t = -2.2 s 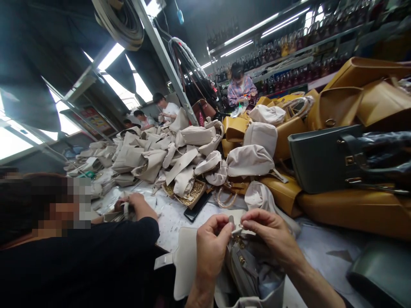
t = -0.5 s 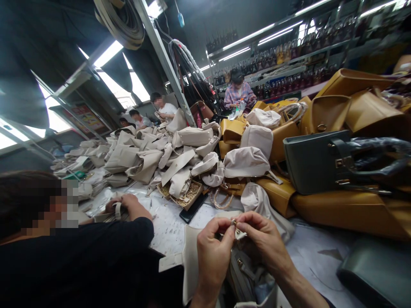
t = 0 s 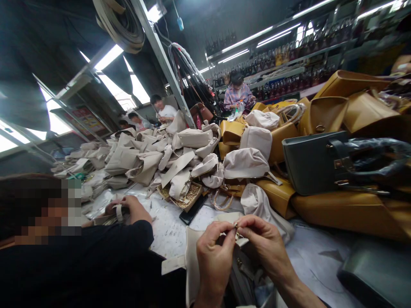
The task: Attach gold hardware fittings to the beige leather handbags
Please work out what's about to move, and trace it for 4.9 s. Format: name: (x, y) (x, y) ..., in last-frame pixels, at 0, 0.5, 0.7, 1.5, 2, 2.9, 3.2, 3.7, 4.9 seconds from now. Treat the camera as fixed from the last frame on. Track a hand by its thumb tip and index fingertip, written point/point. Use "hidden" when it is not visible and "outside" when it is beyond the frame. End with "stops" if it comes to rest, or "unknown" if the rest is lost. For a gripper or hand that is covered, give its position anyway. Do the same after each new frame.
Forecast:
beige leather handbag with zip lining: (239, 274) (239, 274) (240, 277) (236, 283) (234, 273) (227, 294) (231, 294) (239, 295) (229, 290)
small gold fitting: (236, 226) (239, 227) (240, 230) (246, 233) (257, 289) (223, 297) hidden hidden (220, 225)
left hand: (231, 230)/(235, 232) (234, 233)/(239, 235) (237, 234)/(241, 238) (230, 233)/(235, 232) (214, 234)/(216, 219) (232, 258)/(239, 250) unknown
right hand: (238, 230)/(240, 230) (244, 233)/(244, 236) (246, 235)/(245, 238) (249, 238)/(249, 240) (261, 289)/(260, 298) (220, 291)/(223, 294) unknown

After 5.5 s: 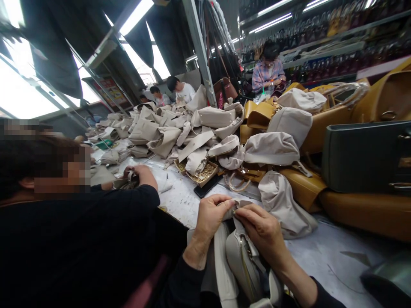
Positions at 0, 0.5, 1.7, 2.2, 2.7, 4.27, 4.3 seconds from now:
beige leather handbag with zip lining: (238, 261) (239, 261) (235, 261) (236, 263) (233, 264) (215, 226) (215, 226)
left hand: (234, 201)/(233, 200) (235, 203)/(234, 201) (235, 207)/(234, 204) (233, 208)/(233, 205) (227, 214)/(229, 201) (219, 223)/(217, 221) (218, 223)/(216, 221)
right hand: (241, 215)/(235, 216) (241, 213)/(237, 216) (239, 213)/(240, 217) (241, 211)/(243, 207) (239, 209)/(238, 210) (207, 171)/(208, 172) (206, 172)/(208, 172)

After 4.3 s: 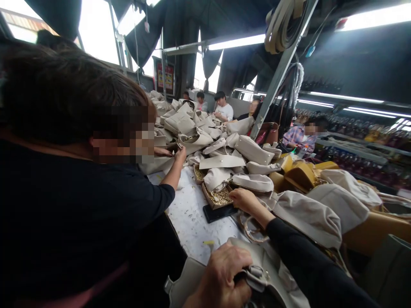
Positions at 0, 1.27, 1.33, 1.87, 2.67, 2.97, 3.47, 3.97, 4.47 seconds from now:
beige leather handbag with zip lining: (247, 278) outside outside outside outside outside outside outside outside
small gold screw: hidden hidden (243, 200) outside outside outside hidden hidden hidden
left hand: (252, 277)/(252, 273) (243, 288)/(243, 280) (249, 297)/(249, 286) outside outside outside outside outside outside
right hand: (231, 197)/(231, 198) (234, 192)/(234, 194) (243, 199)/(243, 200) outside outside outside outside outside outside

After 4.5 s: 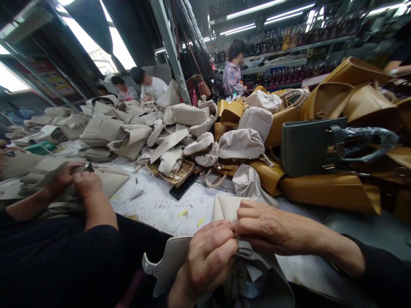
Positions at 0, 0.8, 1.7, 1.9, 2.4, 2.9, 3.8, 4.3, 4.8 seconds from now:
beige leather handbag with zip lining: (236, 263) (235, 261) (229, 257) (215, 240) (199, 228) (210, 230) (215, 240) (221, 247) (226, 248)
left hand: (235, 250)/(241, 249) (231, 244)/(236, 242) (211, 203)/(208, 192) (191, 194)/(190, 186) (166, 203)/(166, 191) (184, 275)/(190, 259) (220, 212)/(217, 207) (219, 209)/(217, 197) (211, 204)/(209, 198)
right hand: (241, 239)/(247, 245) (244, 233)/(239, 241) (224, 186)/(231, 195) (240, 192)/(235, 192) (219, 256)/(202, 248) (229, 184)/(220, 192) (227, 192)/(218, 198) (227, 201)/(222, 196) (229, 218)/(227, 213)

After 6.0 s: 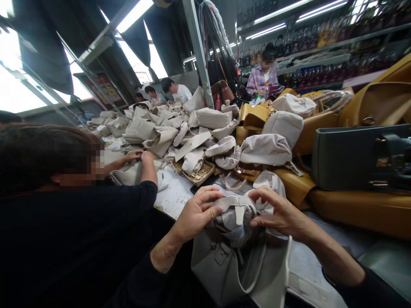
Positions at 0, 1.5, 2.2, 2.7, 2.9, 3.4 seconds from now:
beige leather handbag with zip lining: (240, 252) (245, 259) (239, 281) (237, 277) (235, 278) (247, 279)
left hand: (223, 209)/(224, 198) (234, 252)/(239, 238) (202, 237)/(206, 218) (194, 255)/(219, 225) (215, 261)/(231, 228) (225, 235)/(242, 221)
right hand: (247, 220)/(248, 204) (250, 199)/(246, 203) (252, 241)/(232, 232) (252, 225)/(236, 210) (250, 231)/(235, 219) (268, 243)/(260, 226)

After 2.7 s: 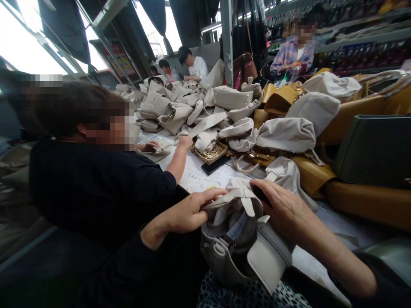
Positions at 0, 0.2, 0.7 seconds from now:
beige leather handbag with zip lining: (244, 238) (242, 238) (253, 241)
left hand: (206, 216)/(231, 195) (224, 224)/(241, 199) (235, 205)/(253, 196)
right hand: (262, 199)/(249, 185) (261, 204)/(247, 191) (277, 217)/(271, 201)

